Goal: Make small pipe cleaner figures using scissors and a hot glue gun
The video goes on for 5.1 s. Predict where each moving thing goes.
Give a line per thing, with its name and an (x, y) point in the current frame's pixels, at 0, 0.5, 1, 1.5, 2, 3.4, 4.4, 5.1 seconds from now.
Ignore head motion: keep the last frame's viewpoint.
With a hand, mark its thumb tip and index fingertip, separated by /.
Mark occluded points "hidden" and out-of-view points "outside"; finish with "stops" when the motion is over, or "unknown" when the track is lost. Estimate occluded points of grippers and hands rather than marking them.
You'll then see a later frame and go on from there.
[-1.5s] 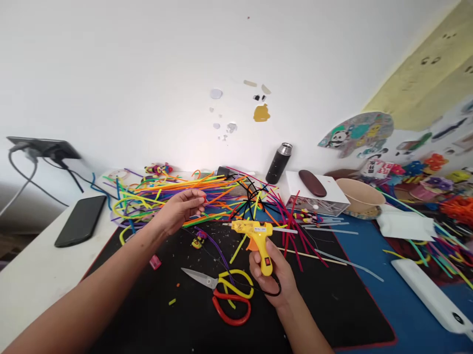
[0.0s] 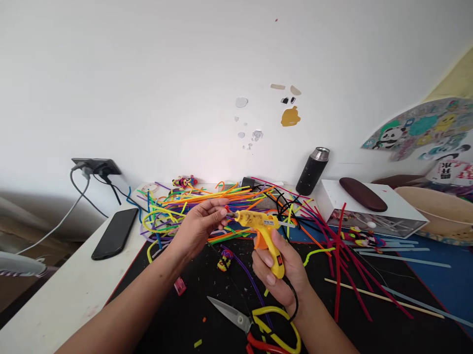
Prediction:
left hand: (230, 213)/(227, 203) (231, 216)/(227, 210) (232, 214)/(229, 211) (233, 215)/(228, 212) (234, 216)/(229, 212) (233, 217)/(228, 214) (231, 214)/(226, 210) (232, 215)/(224, 210)
right hand: (270, 228)/(268, 257) (271, 227)/(256, 241) (262, 232)/(254, 250) (258, 233)/(253, 254) (257, 233)/(253, 256) (256, 233)/(256, 257) stops

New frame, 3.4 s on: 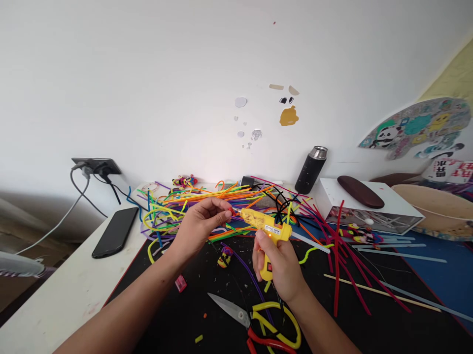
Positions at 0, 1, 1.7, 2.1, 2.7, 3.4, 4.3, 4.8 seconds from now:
small red pipe cleaner piece: (234, 211) (230, 210) (227, 208) (227, 207) (226, 207) (226, 207) (215, 195) (184, 177)
left hand: (233, 213)/(229, 211) (231, 210)/(227, 207) (233, 211)/(225, 206) (232, 211)/(224, 206) (232, 210)/(224, 206) (232, 210)/(223, 206) (216, 195)/(210, 193) (184, 178)/(178, 176)
right hand: (256, 228)/(256, 252) (254, 229)/(255, 254) (255, 229)/(255, 255) (255, 230)/(255, 255) (253, 230)/(254, 255) (252, 230)/(254, 256) (250, 229)/(248, 246) (254, 240)/(260, 260)

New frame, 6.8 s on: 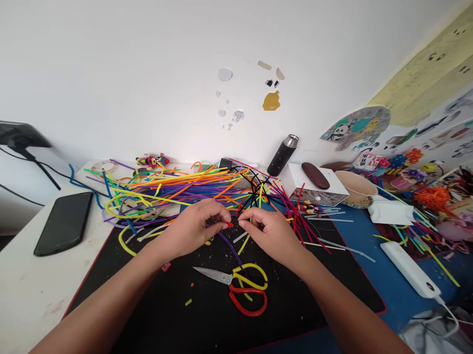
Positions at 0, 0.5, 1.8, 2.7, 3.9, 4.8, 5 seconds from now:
yellow and purple pipe cleaner figure: (209, 240) hidden (207, 238) (224, 224) stops
left hand: (227, 224)/(228, 224) (223, 224)/(227, 225) (213, 232)/(201, 232) (230, 232)/(220, 225) (236, 234)/(224, 226) stops
right hand: (242, 223)/(240, 225) (233, 228)/(233, 233) (238, 232)/(240, 237) (240, 220)/(241, 223) (240, 223)/(241, 226) (239, 223)/(238, 226) (239, 222)/(237, 226)

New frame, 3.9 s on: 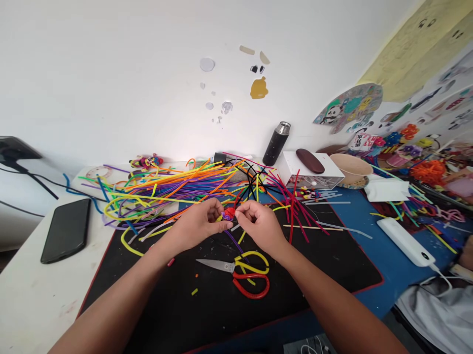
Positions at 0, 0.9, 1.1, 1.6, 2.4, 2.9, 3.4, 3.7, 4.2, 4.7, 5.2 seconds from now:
small red pipe cleaner piece: (230, 211) (229, 212) (229, 212) (231, 213) (230, 215) (231, 216) (230, 217) (231, 216) (230, 215) (228, 205) (231, 202)
yellow and purple pipe cleaner figure: (224, 217) (223, 218) (223, 218) (224, 218) (224, 220) (224, 220) (224, 221) (224, 220) (223, 220) (223, 210) (229, 209)
left hand: (233, 224)/(222, 218) (232, 224)/(221, 218) (232, 223)/(221, 217) (232, 224)/(221, 218) (232, 225)/(222, 220) (232, 226)/(221, 220) (232, 227)/(221, 221) (232, 227)/(221, 221) (231, 226)/(222, 221) (231, 216)/(221, 211) (237, 210)/(225, 210)

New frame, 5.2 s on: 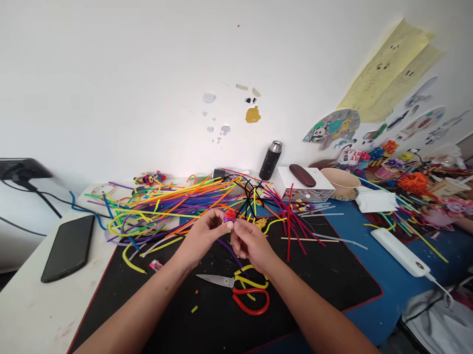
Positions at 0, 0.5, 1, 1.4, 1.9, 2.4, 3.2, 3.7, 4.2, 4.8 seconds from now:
small red pipe cleaner piece: (231, 214) (232, 212) (232, 218) (232, 218) (229, 225) (221, 234) (220, 239) (218, 246) (224, 230) (228, 220)
yellow and purple pipe cleaner figure: (228, 221) (231, 223) (233, 229) (233, 230) (230, 238) (221, 246) (219, 250) (217, 255) (223, 242) (224, 226)
left hand: (236, 222)/(225, 222) (236, 235)/(230, 211) (237, 239)/(235, 215) (237, 240)/(235, 215) (220, 220)/(220, 221) (224, 228)/(217, 233) (222, 234)/(214, 240) (222, 240)/(211, 245) (224, 224)/(218, 237) (231, 232)/(226, 228)
right hand: (234, 222)/(233, 234) (238, 216)/(240, 236) (239, 224)/(243, 239) (238, 225)/(244, 239) (235, 233)/(238, 244) (225, 243)/(228, 248) (220, 247)/(227, 254) (218, 254)/(224, 259) (227, 239)/(230, 248) (238, 229)/(231, 233)

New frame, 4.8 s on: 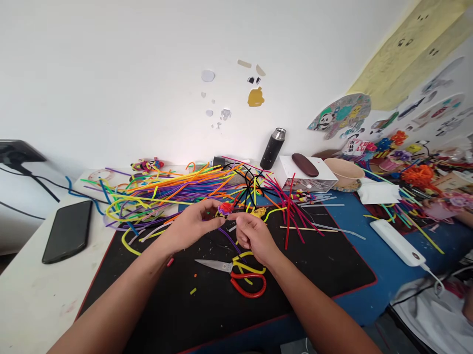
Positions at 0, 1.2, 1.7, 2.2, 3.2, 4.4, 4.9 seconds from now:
small red pipe cleaner piece: (227, 207) (228, 219) (228, 222) (230, 220) (220, 200) (218, 199) (229, 211)
yellow and purple pipe cleaner figure: (222, 213) (221, 225) (222, 230) (223, 226) (217, 211) (215, 210) (223, 222)
left hand: (229, 220)/(225, 215) (230, 226)/(226, 230) (228, 227)/(229, 228) (231, 226)/(232, 227) (223, 207)/(219, 205) (219, 205)/(217, 206) (228, 218)/(229, 220)
right hand: (236, 217)/(230, 221) (230, 217)/(232, 221) (232, 221)/(233, 224) (235, 218)/(235, 223) (240, 208)/(237, 215) (236, 208)/(234, 215) (233, 205)/(235, 211)

